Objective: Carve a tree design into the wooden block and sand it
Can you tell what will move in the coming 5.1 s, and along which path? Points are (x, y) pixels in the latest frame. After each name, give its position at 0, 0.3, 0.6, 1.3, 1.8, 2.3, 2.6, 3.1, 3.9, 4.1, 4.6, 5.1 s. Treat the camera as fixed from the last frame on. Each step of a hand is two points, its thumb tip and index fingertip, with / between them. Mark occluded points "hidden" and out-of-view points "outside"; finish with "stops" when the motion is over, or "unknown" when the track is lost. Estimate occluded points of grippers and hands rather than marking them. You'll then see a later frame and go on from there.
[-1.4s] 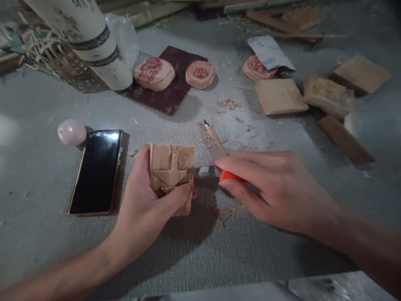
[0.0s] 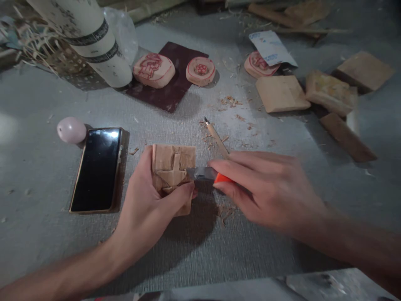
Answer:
orange and black utility knife: (219, 177) (221, 174) (222, 176) (222, 170) (224, 173) (223, 172) (223, 173) (224, 174) (221, 177) (221, 175) (226, 174) (224, 176)
right hand: (217, 177)/(215, 176) (220, 175)/(217, 173) (222, 178)/(219, 181) (220, 172)/(216, 167) (224, 174)/(218, 173) (222, 174)/(216, 169) (223, 174)/(217, 172) (223, 176)/(222, 184) (220, 179)/(216, 180) (218, 178)/(213, 172) (226, 177)/(220, 181) (223, 178)/(218, 183)

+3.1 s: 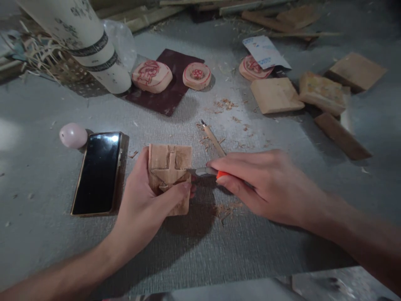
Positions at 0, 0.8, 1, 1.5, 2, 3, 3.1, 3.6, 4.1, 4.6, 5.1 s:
orange and black utility knife: (221, 175) (218, 178) (218, 176) (222, 175) (221, 177) (219, 176) (220, 176) (220, 178) (217, 178) (216, 176) (230, 160)
right hand: (220, 176)/(219, 185) (217, 179)/(214, 181) (215, 179)/(211, 173) (222, 177)/(217, 182) (220, 178)/(216, 184) (218, 178)/(213, 174) (217, 179)/(213, 176) (218, 181)/(214, 183) (213, 181)/(210, 175) (213, 177)/(208, 169) (227, 162)/(215, 150)

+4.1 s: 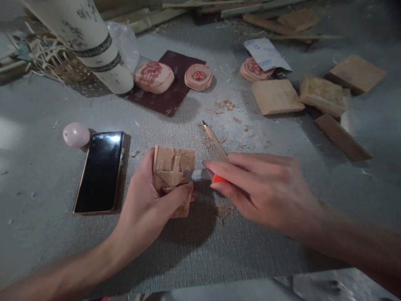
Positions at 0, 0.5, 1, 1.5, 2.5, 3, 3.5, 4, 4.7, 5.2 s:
orange and black utility knife: (217, 178) (217, 176) (231, 160) (232, 156) (222, 176) (226, 168) (222, 178) (229, 162) (231, 164) (227, 207)
left hand: (193, 182)/(176, 166) (197, 180)/(179, 163) (197, 181)/(177, 164) (195, 182)/(180, 169) (198, 183)/(180, 167) (198, 186)/(182, 166) (200, 183)/(181, 167) (198, 181)/(180, 164) (196, 180)/(179, 161) (201, 187)/(181, 169)
right hand: (214, 181)/(210, 175) (214, 177)/(209, 169) (228, 162)/(216, 150) (230, 159)/(220, 151) (219, 177)/(215, 174) (222, 170)/(217, 163) (218, 180)/(214, 175) (228, 163)/(220, 159) (223, 172)/(213, 158) (209, 225)/(201, 189)

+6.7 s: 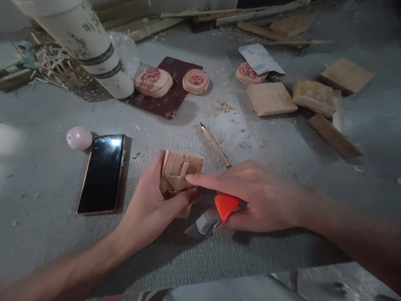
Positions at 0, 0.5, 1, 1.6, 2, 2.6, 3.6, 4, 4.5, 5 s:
wooden block with carved tree: (181, 181) (180, 180) (180, 180) (180, 181) (179, 181) (180, 180) (180, 181) (182, 182) (187, 186) (200, 207)
orange and black utility knife: (224, 209) (223, 207) (222, 206) (222, 206) (222, 205) (222, 205) (222, 205) (224, 204) (233, 192) (232, 183)
left hand: (197, 187)/(181, 172) (196, 179)/(183, 171) (197, 181)/(184, 172) (196, 180)/(183, 172) (197, 179)/(184, 172) (196, 180)/(184, 171) (197, 181)/(183, 172) (198, 181)/(185, 173) (202, 190)/(189, 182) (208, 222)/(204, 210)
right hand: (207, 220)/(184, 181) (207, 221)/(184, 179) (207, 216)/(183, 179) (206, 216)/(183, 180) (207, 218)/(184, 180) (207, 217)/(184, 180) (208, 215)/(185, 180) (211, 204)/(186, 182) (220, 186)/(206, 182) (213, 195)/(211, 194)

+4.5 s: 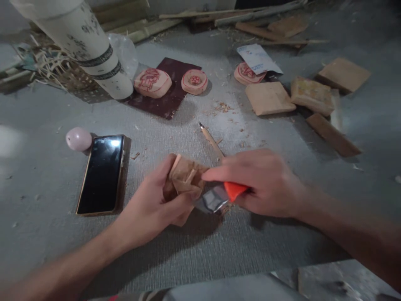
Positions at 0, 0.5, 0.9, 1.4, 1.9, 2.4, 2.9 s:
wooden block with carved tree: (186, 186) (199, 206) (184, 197) (184, 193) (184, 193) (183, 193) (172, 169)
orange and black utility knife: (232, 191) (231, 182) (228, 156) (229, 154) (227, 153) (227, 155) (223, 162)
left hand: (202, 189)/(188, 182) (208, 222)/(204, 209) (187, 173)/(172, 152) (183, 172)/(173, 158) (185, 174)/(176, 160) (186, 172)/(175, 159) (180, 163)/(158, 129)
right hand: (219, 185)/(205, 181) (212, 195)/(210, 193) (215, 176)/(217, 175) (223, 170)/(211, 172) (223, 171)/(210, 171) (216, 173)/(210, 174) (207, 182)/(212, 178)

